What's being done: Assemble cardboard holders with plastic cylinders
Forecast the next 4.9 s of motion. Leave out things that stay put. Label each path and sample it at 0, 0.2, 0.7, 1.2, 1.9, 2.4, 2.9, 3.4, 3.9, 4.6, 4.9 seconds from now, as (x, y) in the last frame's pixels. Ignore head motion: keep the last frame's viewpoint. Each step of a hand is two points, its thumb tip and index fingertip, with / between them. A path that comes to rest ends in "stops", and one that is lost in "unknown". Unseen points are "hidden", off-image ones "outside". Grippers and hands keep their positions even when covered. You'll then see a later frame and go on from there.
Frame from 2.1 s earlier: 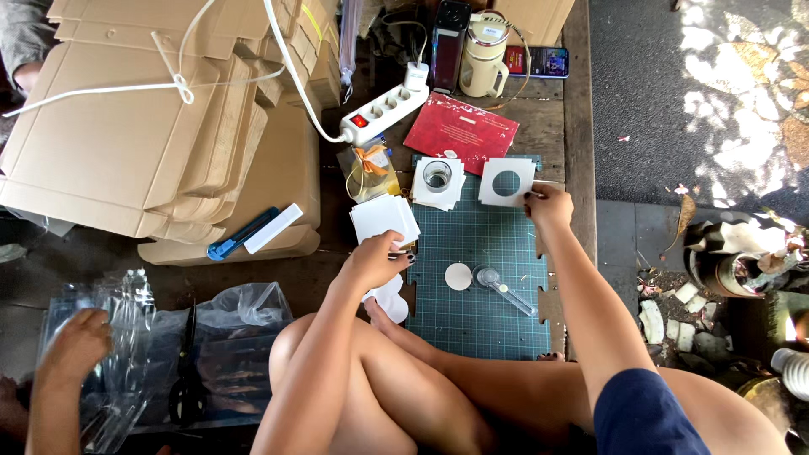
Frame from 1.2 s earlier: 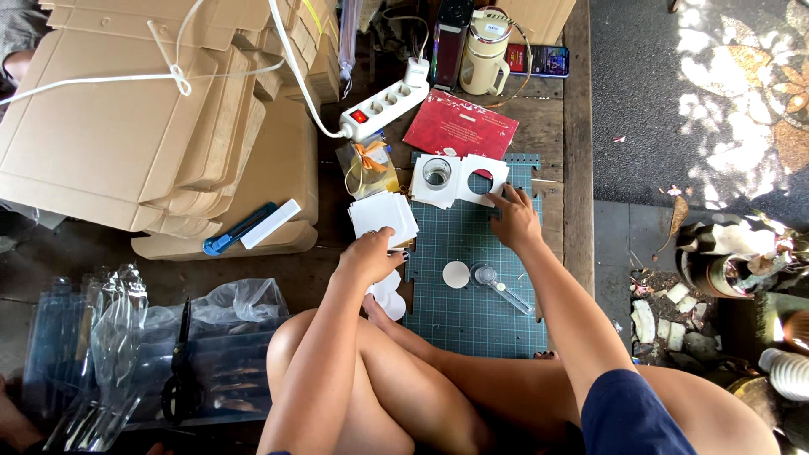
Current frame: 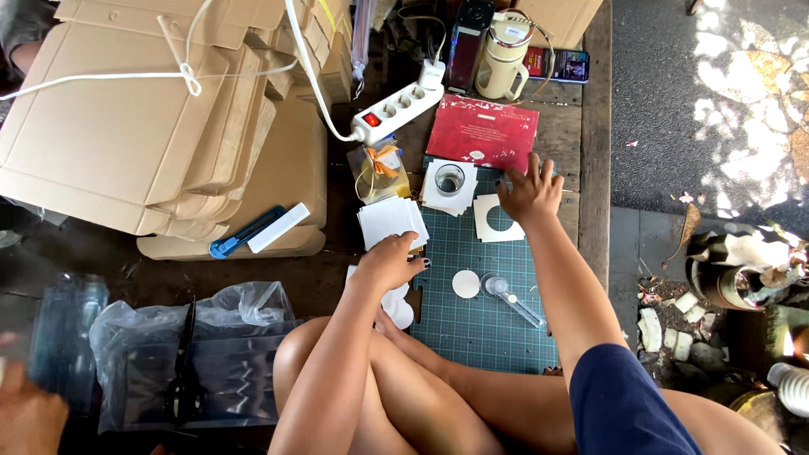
white card holders with round hole: (498, 217) (498, 217) (497, 196) stops
white paper disc: (465, 283) (465, 283) (465, 283) (465, 283) (465, 283) (454, 286) (398, 284) stops
clear plastic circle cutter: (511, 298) (511, 298) (511, 298) (511, 298) (511, 298) (511, 298) (511, 298) (511, 298) (511, 298) (495, 291) (508, 288)
white notched square card: hidden hidden hidden hidden hidden hidden hidden (396, 216) (399, 224) (424, 259) (435, 263)
left hand: (422, 261)/(413, 236) (421, 261)/(411, 237) (419, 261)/(411, 238) (382, 232)/(368, 218) (372, 223)/(365, 218) (373, 223)/(363, 217) (376, 228)/(358, 227) (375, 224)/(366, 231) (366, 230)/(367, 228) (399, 251)/(402, 249) (411, 256)/(415, 253)
right hand: (503, 185)/(509, 177) (499, 205)/(504, 171) (494, 220)/(483, 194) (467, 216)/(480, 214) (447, 261)/(441, 244) (448, 283)/(447, 276) (422, 235)/(430, 216) (404, 241)/(420, 217) (427, 240)/(433, 218) (496, 292)/(492, 274) (503, 287)/(499, 269)

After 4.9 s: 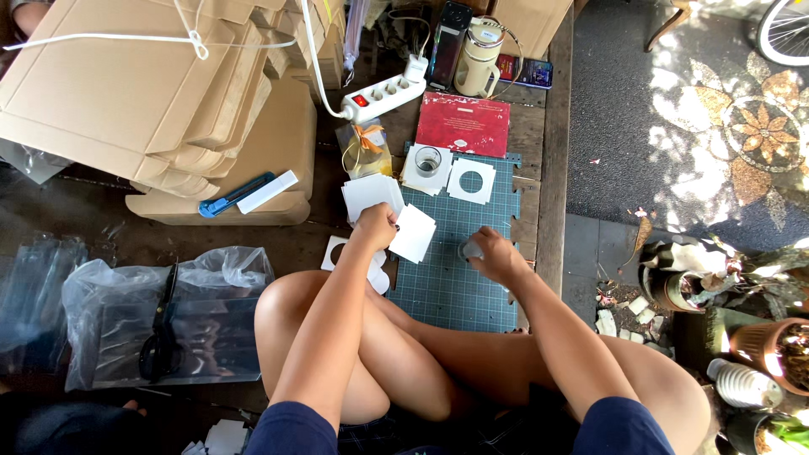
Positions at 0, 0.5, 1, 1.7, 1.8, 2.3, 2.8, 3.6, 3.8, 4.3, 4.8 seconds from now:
clear plastic circle cutter: (475, 253) (493, 247) (469, 254) (466, 254) (466, 254) stops
white notched square card: (412, 234) (455, 252) (451, 257) stops
left hand: (391, 226)/(394, 224) (433, 251)/(434, 248) (432, 255)/(430, 248) (433, 257)/(427, 248) (433, 258)/(427, 248) (433, 258)/(429, 243) (433, 259)/(429, 241) (432, 258)/(440, 242) (432, 258)/(439, 240) stops

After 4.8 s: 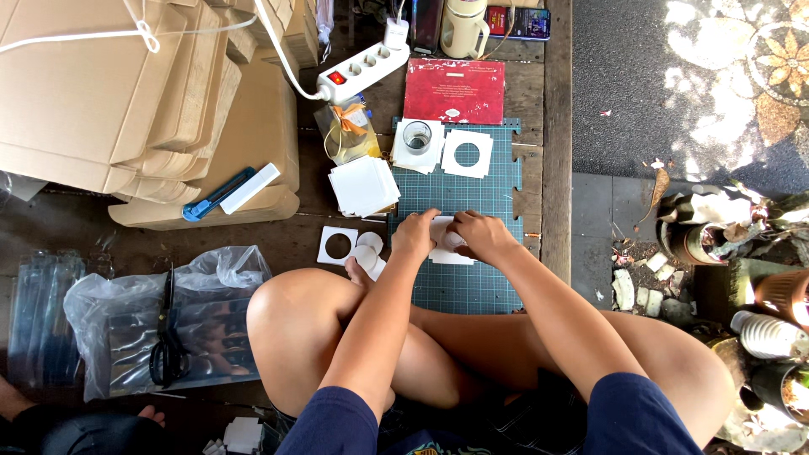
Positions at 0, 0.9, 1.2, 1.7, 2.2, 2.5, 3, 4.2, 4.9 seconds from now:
left hand: (430, 241)/(437, 216) (429, 242)/(429, 214) (428, 241)/(415, 217) (434, 243)/(443, 235) (440, 250)/(445, 235) (439, 250)/(444, 234) (440, 252)/(445, 234) (457, 246)/(459, 234) (454, 233)/(453, 234)
right hand: (462, 251)/(457, 233) (460, 250)/(457, 234) (458, 252)/(457, 235) (461, 248)/(466, 220) (460, 250)/(464, 221) (469, 260)/(457, 207) (470, 240)/(454, 232) stops

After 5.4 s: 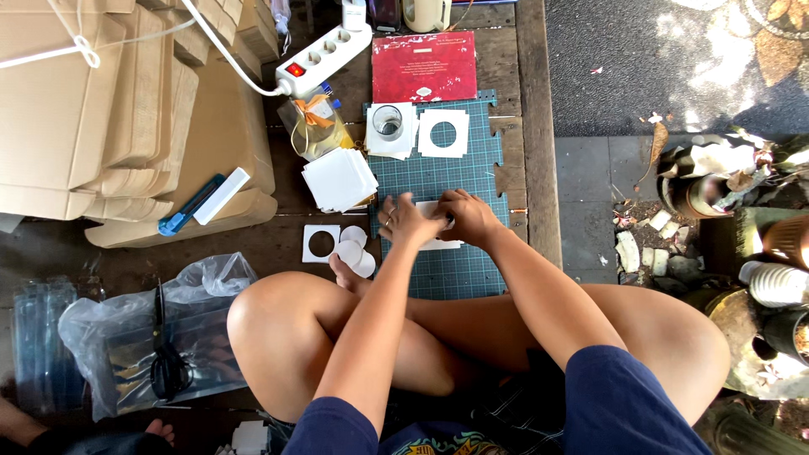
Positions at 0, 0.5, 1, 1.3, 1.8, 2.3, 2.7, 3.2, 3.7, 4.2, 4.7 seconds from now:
clear plastic circle cutter: (445, 222) (450, 223) (459, 204) (458, 201) (460, 203) (461, 202) (467, 206) (470, 204) (466, 193) hidden hidden
left hand: (447, 221)/(411, 196) (427, 168)/(404, 149) (438, 173)/(421, 162) (438, 175)/(420, 163) (446, 178)/(431, 155) (451, 179)/(435, 151) (450, 179)/(436, 150) (454, 179)/(440, 149) (453, 180)/(440, 148) (449, 178)/(438, 145) (464, 186)/(456, 176)
right hand: (441, 233)/(439, 217) (436, 240)/(441, 211) (465, 238)/(466, 200) (467, 245)/(452, 190) (469, 238)/(452, 189) (465, 224)/(446, 178) (467, 214)/(474, 195) (470, 211)/(476, 196) (464, 192)/(456, 173) (458, 184)/(447, 183) (401, 161)/(381, 162)

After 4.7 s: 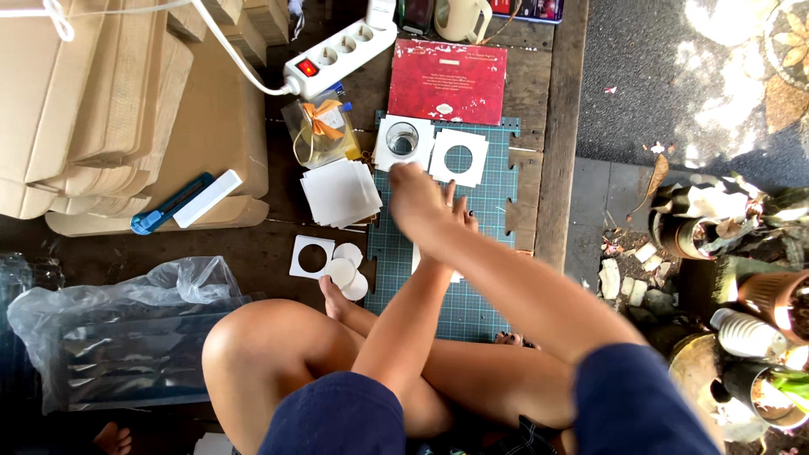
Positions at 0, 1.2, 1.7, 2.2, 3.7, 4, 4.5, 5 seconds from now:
white notched square card: (435, 260) (425, 256) hidden hidden (450, 258) stops
left hand: (476, 218)/(468, 205) (476, 221)/(474, 207) (476, 218)/(475, 206) (474, 215)/(472, 203) (476, 215)/(469, 178) (476, 216)/(470, 179) stops
right hand: (420, 200)/(397, 194) (401, 220)/(408, 213) (361, 267)/(377, 245) (392, 283)/(389, 262) (427, 312)/(417, 311) (426, 309)/(412, 311) (501, 308)/(494, 297) (492, 285)/(499, 265)

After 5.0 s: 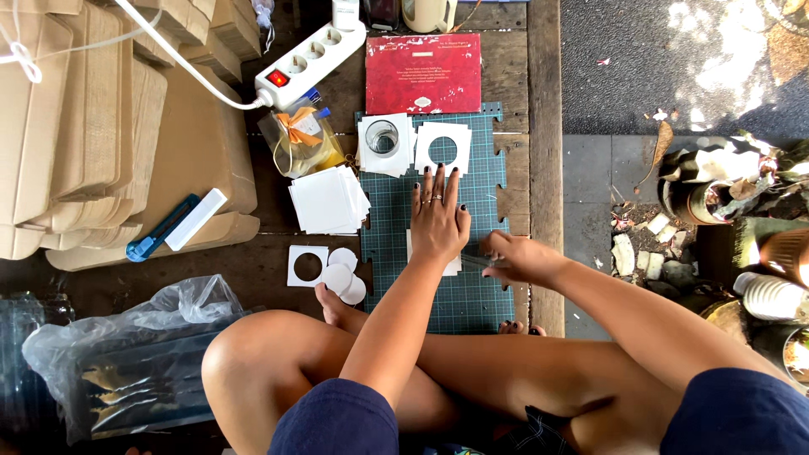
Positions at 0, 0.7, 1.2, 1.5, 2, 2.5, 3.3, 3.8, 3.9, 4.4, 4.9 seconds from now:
clear plastic circle cutter: (471, 260) (479, 232) (473, 218) (443, 216) (387, 211) hidden hidden (391, 276) (391, 276) (393, 279) (399, 266)
white notched square card: (435, 253) (436, 253) (436, 254) (434, 253) (431, 251) (421, 252) (417, 254) (435, 254) (435, 254) (429, 246) (425, 239)
left hand: (459, 209)/(455, 169) (464, 215)/(461, 172) (464, 218)/(463, 173) (463, 214)/(455, 171) (458, 206)/(451, 178) (462, 206)/(451, 187) (464, 213)/(455, 202) (445, 189)/(447, 179) (427, 178)/(429, 163) (383, 257)/(373, 252) (407, 241)/(410, 239)
right hand: (485, 275)/(489, 254) (483, 229)/(486, 222) (470, 213)/(471, 208) (423, 202)/(413, 188) (481, 164)/(459, 151) (405, 212)/(409, 213) (376, 251)/(387, 233) (478, 239)/(468, 217) (465, 261)/(447, 228) (441, 256)/(433, 235) (433, 248)/(428, 227)

